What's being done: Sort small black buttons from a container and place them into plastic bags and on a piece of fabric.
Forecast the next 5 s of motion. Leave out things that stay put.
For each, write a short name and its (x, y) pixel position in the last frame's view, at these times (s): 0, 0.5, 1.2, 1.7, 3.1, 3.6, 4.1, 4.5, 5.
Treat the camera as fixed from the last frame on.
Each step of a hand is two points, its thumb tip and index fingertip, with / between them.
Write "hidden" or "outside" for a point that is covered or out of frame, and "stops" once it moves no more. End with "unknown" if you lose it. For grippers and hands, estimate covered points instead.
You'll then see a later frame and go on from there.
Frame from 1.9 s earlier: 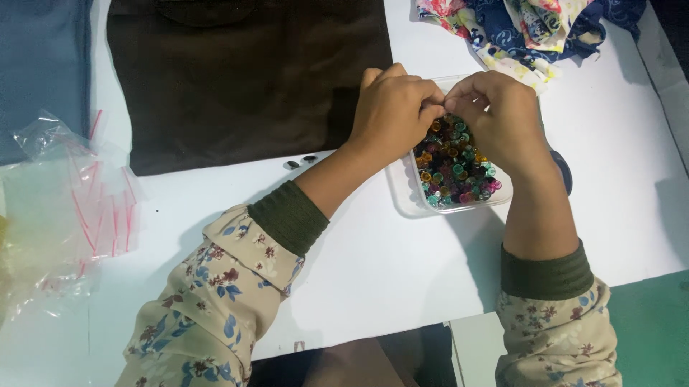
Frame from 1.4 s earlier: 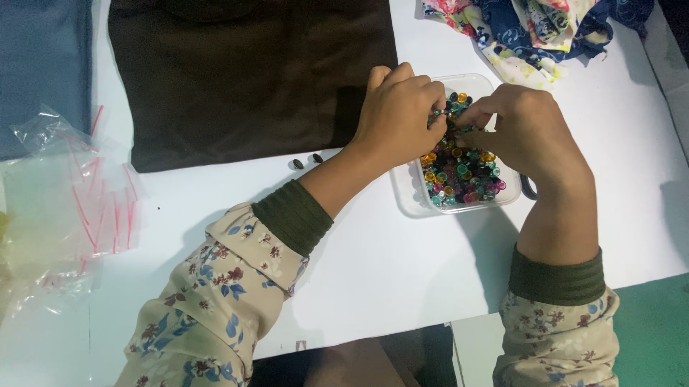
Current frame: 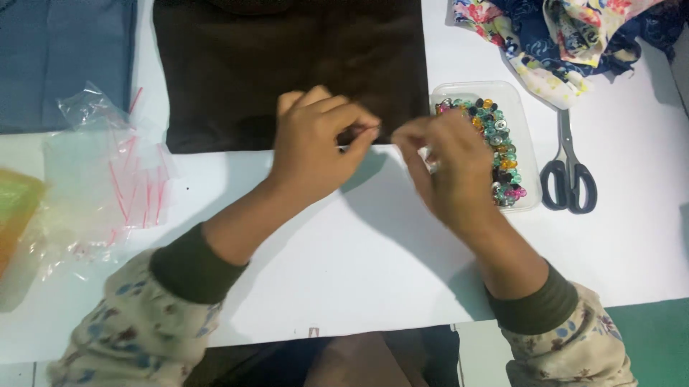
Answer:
small black button: hidden hidden hidden hidden hidden (411, 140) (324, 184) stops
small black button: hidden hidden hidden hidden hidden (436, 123) (347, 171) (343, 179) hidden
left hand: (372, 135)/(368, 134) (318, 174)/(316, 175) (405, 166)/(410, 169) (445, 144)/(446, 153) (475, 134)/(470, 131) (417, 149)/(410, 142) (326, 190)/(322, 183) (337, 188)/(336, 174) (445, 181)/(452, 176)
right hand: (395, 138)/(392, 136) (343, 163)/(344, 160) (477, 100)/(479, 93) (507, 140)/(495, 131) (491, 120)/(494, 120) (440, 121)/(438, 120) (350, 167)/(350, 166) (351, 169)/(353, 163) (483, 152)/(487, 142)

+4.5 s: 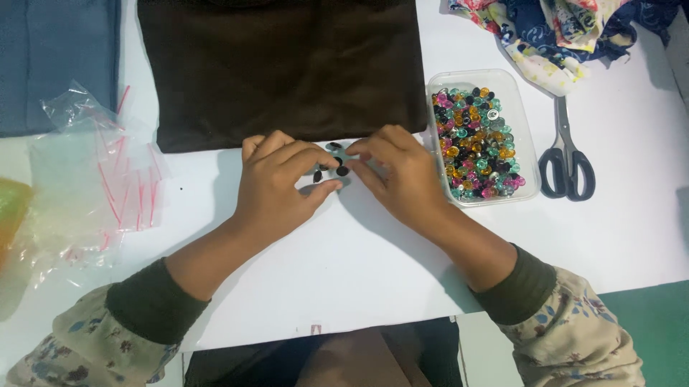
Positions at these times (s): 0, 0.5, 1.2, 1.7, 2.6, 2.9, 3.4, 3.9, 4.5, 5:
left hand: (336, 181)/(334, 167) (446, 170)/(453, 164) (454, 132)/(456, 140) (461, 118)/(479, 111) (444, 142)/(454, 141) (444, 143)/(452, 142) (449, 139)/(452, 142) (455, 119)/(444, 133) (469, 132)/(472, 114) (475, 126)/(472, 125)
right hand: (350, 160)/(351, 154) (483, 139)/(487, 129) (490, 139)/(480, 130) (509, 116)/(489, 103) (493, 137)/(481, 123) (494, 139)/(488, 132) (491, 134)/(490, 132) (508, 128)/(490, 130) (500, 122)/(487, 121) (518, 120)/(502, 125)

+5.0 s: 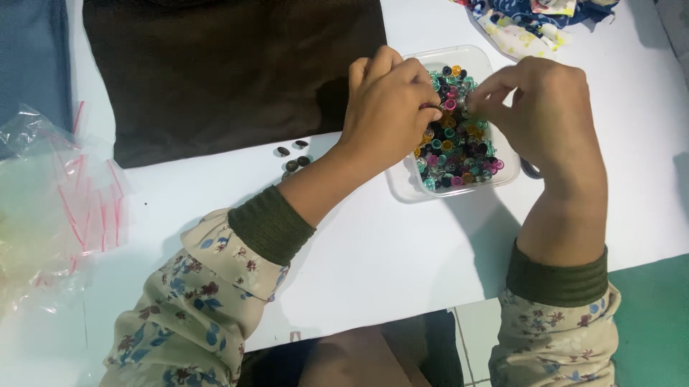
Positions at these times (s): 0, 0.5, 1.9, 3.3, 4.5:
left hand: (441, 110)/(437, 110) (433, 107)/(434, 119) (277, 194)/(275, 186) (62, 216)/(45, 183) (5, 185)/(9, 188)
right hand: (485, 100)/(469, 106) (461, 118)/(457, 112) (301, 183)/(305, 175) (78, 218)/(65, 190) (66, 221)/(53, 199)

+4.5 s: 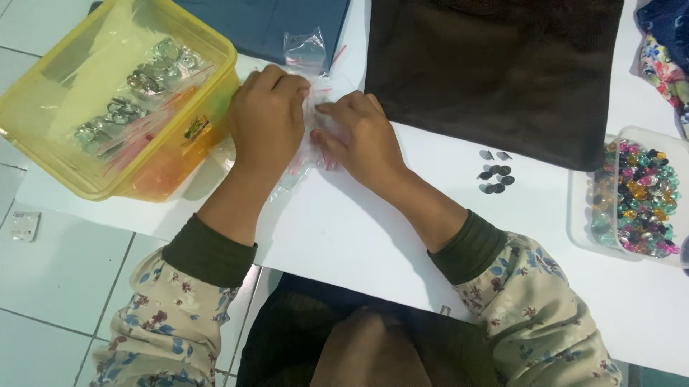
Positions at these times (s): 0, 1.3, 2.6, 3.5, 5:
small clear zip bag: (317, 116) (445, 161) (446, 173) (437, 172) (447, 169)
left hand: (302, 88)/(301, 90) (449, 142)/(448, 138) (465, 177)/(472, 149) (464, 185)/(468, 137) (473, 179)/(470, 134)
right hand: (317, 133)/(321, 113) (461, 140)/(472, 121) (475, 167)/(452, 155) (497, 143)/(500, 133) (507, 150)/(505, 144)

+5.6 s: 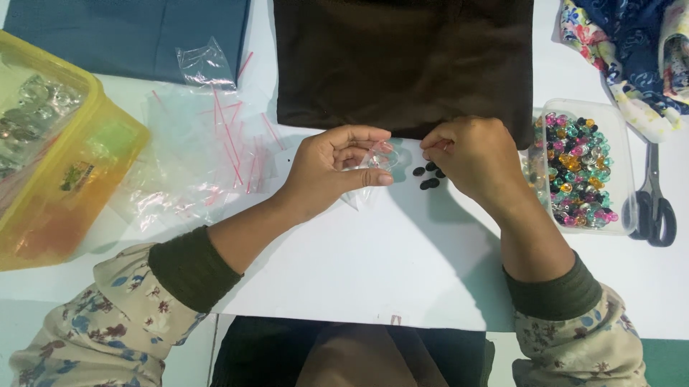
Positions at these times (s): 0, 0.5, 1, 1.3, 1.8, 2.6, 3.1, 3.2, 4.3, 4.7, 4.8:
small black button: (431, 166) hidden hidden hidden hidden (428, 168) (411, 143) (395, 159) hidden hidden hidden
small black button: (419, 171) (417, 171) (416, 171) (413, 165) (397, 150) hidden hidden hidden hidden hidden hidden
small black button: (440, 173) (440, 173) (440, 173) (440, 173) (440, 173) (440, 173) (440, 173) (439, 169) (423, 133) (395, 161) hidden
right hand: (434, 152)/(430, 145) (393, 152)/(394, 139) (421, 176)/(415, 170) (422, 167)/(416, 162) (404, 150)/(404, 136) (438, 165)/(428, 157) (417, 151)/(416, 135) (402, 163)/(400, 152) (431, 137)/(432, 128) (401, 159)/(395, 150) (402, 166)/(392, 156)

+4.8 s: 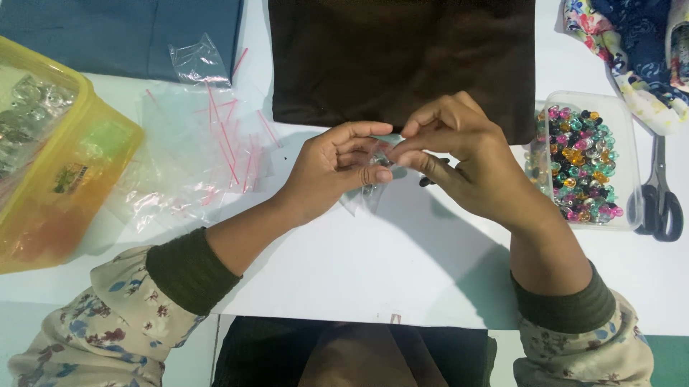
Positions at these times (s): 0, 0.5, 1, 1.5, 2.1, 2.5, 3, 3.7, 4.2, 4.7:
small black button: (444, 161) (444, 161) (444, 161) (443, 159) (409, 152) hidden hidden hidden hidden hidden
small black button: (424, 182) (424, 182) (424, 182) (424, 182) (424, 182) (424, 183) (416, 138) hidden hidden hidden
small black button: (435, 178) (435, 178) (435, 178) (435, 178) (435, 178) (435, 178) (435, 178) (435, 178) (430, 150) hidden
right hand: (399, 161)/(388, 151) (398, 173)/(390, 172) (460, 153)/(446, 153) (446, 160)/(443, 156) (410, 155)/(408, 144) (436, 180)/(431, 178) (421, 147)/(427, 132) (439, 163)/(438, 151) (433, 151)/(430, 140) (403, 180)/(395, 151)

